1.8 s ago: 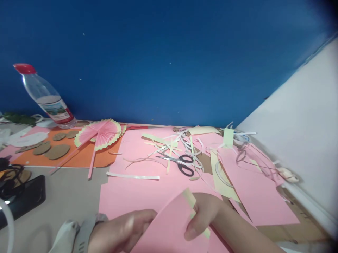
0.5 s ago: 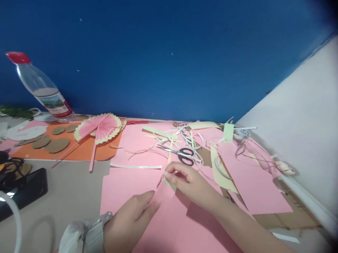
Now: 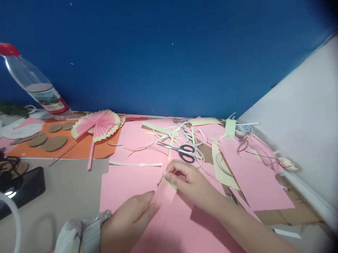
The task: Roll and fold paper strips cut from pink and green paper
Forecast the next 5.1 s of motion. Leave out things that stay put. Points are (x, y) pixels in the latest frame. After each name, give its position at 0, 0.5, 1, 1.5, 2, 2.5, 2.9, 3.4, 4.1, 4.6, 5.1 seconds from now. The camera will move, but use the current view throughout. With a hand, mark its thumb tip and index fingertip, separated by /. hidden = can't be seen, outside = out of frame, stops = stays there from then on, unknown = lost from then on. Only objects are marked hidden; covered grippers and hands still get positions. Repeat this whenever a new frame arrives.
folded pink paper with green edges: (163, 212) (159, 216) (153, 216) (161, 221) (159, 220) (156, 217) (156, 215) (156, 212) (160, 205) (154, 212) (155, 213)
left hand: (161, 201)/(160, 218) (153, 190)/(148, 208) (150, 188)/(145, 204) (150, 190)/(149, 207) (150, 187)/(149, 203) (143, 184)/(148, 194) (144, 183)/(146, 197) (145, 185)/(153, 186) (150, 187)/(150, 200) (145, 182)/(153, 187) (141, 179)/(148, 179)
right hand: (167, 173)/(169, 182) (158, 188)/(162, 192) (161, 181)/(171, 192) (160, 194)/(175, 196) (158, 204)/(174, 195) (155, 188)/(146, 176) (154, 192)/(148, 172) (152, 199)/(144, 176) (158, 186)/(152, 175) (152, 205)/(145, 196) (150, 205)/(143, 198)

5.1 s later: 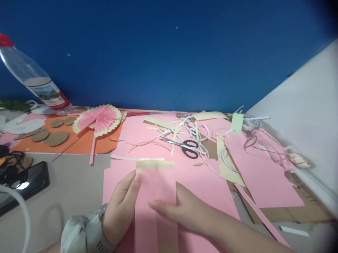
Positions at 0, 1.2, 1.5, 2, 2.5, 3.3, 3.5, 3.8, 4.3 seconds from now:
folded pink paper with green edges: (156, 209) (165, 186) (168, 177) (170, 185) (169, 203) (167, 202) stops
left hand: (142, 175)/(150, 175) (153, 181)/(143, 197) (160, 189)/(146, 202) (160, 200)/(156, 181) (160, 231)/(177, 201) (157, 230)/(180, 203) stops
right hand: (152, 202)/(145, 194) (161, 180)/(156, 173) (167, 169)/(161, 165) (173, 161)/(173, 149) (162, 180)/(154, 162) (157, 189)/(152, 164) unknown

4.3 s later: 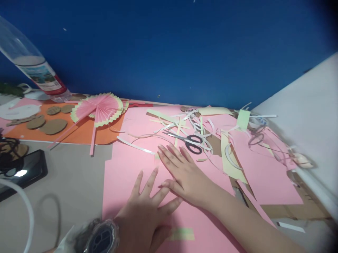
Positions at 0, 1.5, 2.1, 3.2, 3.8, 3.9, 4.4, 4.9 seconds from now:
folded pink paper with green edges: (170, 193) (174, 200) (173, 200) (177, 189) (163, 155) (160, 152) (161, 149) (162, 155)
left hand: (160, 222)/(183, 198) (177, 241)/(187, 208) (178, 235)/(192, 221) (175, 225)/(178, 225) (130, 140)/(137, 155) (126, 139)/(135, 149) (141, 155)/(132, 162) (144, 158)/(142, 159)
right hand: (162, 183)/(158, 154) (170, 157)/(167, 144) (170, 157)/(168, 143) (185, 148)/(177, 142) (222, 136)/(181, 136) (206, 148)/(176, 140) (184, 148)/(183, 153) (183, 158)/(176, 156)

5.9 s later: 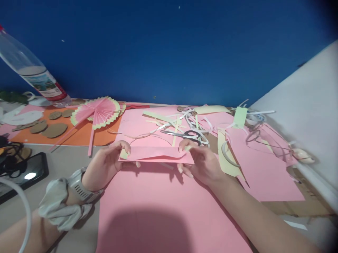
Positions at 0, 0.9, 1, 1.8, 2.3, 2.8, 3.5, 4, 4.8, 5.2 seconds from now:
folded pink paper with green edges: (156, 154) (164, 189) (165, 186) (173, 199) (174, 198) (172, 200) (172, 154) (162, 145) (179, 123) (179, 122)
left hand: (123, 145)/(128, 155) (150, 169)/(144, 142) (152, 161)/(145, 141) (169, 161)/(165, 170) (167, 159)/(165, 170) (167, 158)/(166, 170) (147, 157)/(152, 162) unknown
right hand: (189, 145)/(183, 153) (161, 191)/(171, 184) (162, 187)/(174, 180) (175, 156)/(179, 168) (173, 157)/(179, 169) (172, 158)/(180, 169) (200, 137)/(200, 140) (182, 174)/(176, 179) (173, 159)/(174, 167) (173, 160)/(176, 169)

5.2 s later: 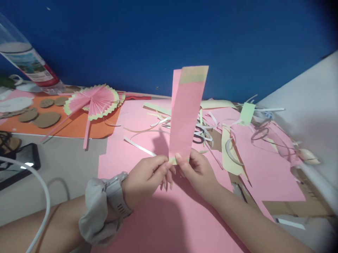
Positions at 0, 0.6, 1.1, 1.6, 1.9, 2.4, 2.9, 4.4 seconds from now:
folded pink paper with green edges: (185, 115) (170, 119) (169, 119) (177, 116) (176, 118) (164, 117) (169, 116) (175, 118)
left hand: (172, 161)/(174, 177) (169, 161)/(169, 178) (168, 161)/(170, 178) (173, 157)/(171, 173) (172, 155)/(170, 172) (166, 152)/(165, 168) (168, 154)/(165, 171) (171, 161)/(165, 172)
right hand: (176, 156)/(179, 165) (174, 154)/(180, 164) (174, 154)/(181, 164) (175, 154)/(179, 163) (174, 155)/(177, 165) (176, 155)/(181, 151) (179, 152)/(182, 162) (177, 154)/(190, 164)

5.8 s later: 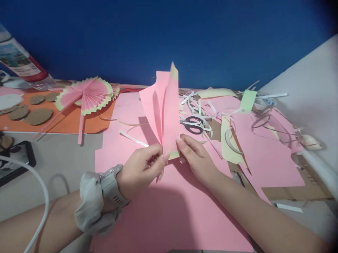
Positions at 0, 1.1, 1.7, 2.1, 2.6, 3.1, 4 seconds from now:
folded pink paper with green edges: (166, 114) (181, 125) (208, 186) (180, 189) (178, 198) (175, 204) (187, 203)
left hand: (169, 152)/(160, 166) (175, 160)/(169, 171) (161, 140)/(169, 147) (163, 142)/(165, 152) (170, 152)/(162, 171) (172, 167)/(182, 183) (172, 165)/(167, 181)
right hand: (176, 138)/(184, 155) (186, 131)/(177, 132) (181, 156)/(182, 150) (183, 139)/(172, 138) (174, 149)/(183, 161) (182, 167)/(193, 180) (175, 160)/(181, 168)

